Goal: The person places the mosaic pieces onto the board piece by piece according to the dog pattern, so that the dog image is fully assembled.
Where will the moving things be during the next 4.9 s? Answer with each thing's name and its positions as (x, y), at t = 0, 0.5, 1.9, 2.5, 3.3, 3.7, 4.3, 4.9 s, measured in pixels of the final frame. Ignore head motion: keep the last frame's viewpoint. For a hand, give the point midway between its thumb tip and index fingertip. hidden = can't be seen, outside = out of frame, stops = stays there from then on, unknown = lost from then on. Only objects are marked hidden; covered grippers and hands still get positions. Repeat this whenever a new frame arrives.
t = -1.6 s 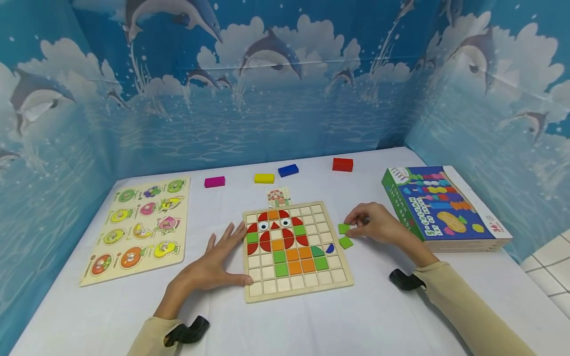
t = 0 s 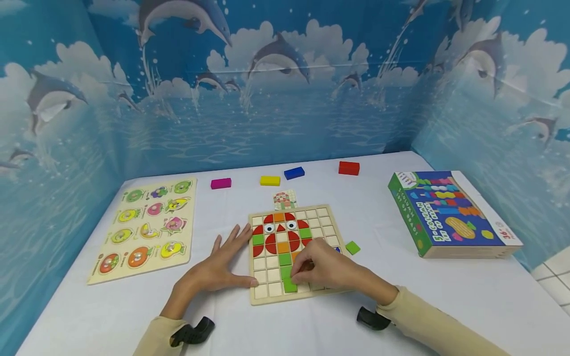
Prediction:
green square mosaic tile: (353, 247) hidden (352, 248) (353, 249) (332, 280) stops
right hand: (301, 283) (310, 267) (363, 249) (364, 248) (341, 274) (341, 277) (345, 251) (348, 251)

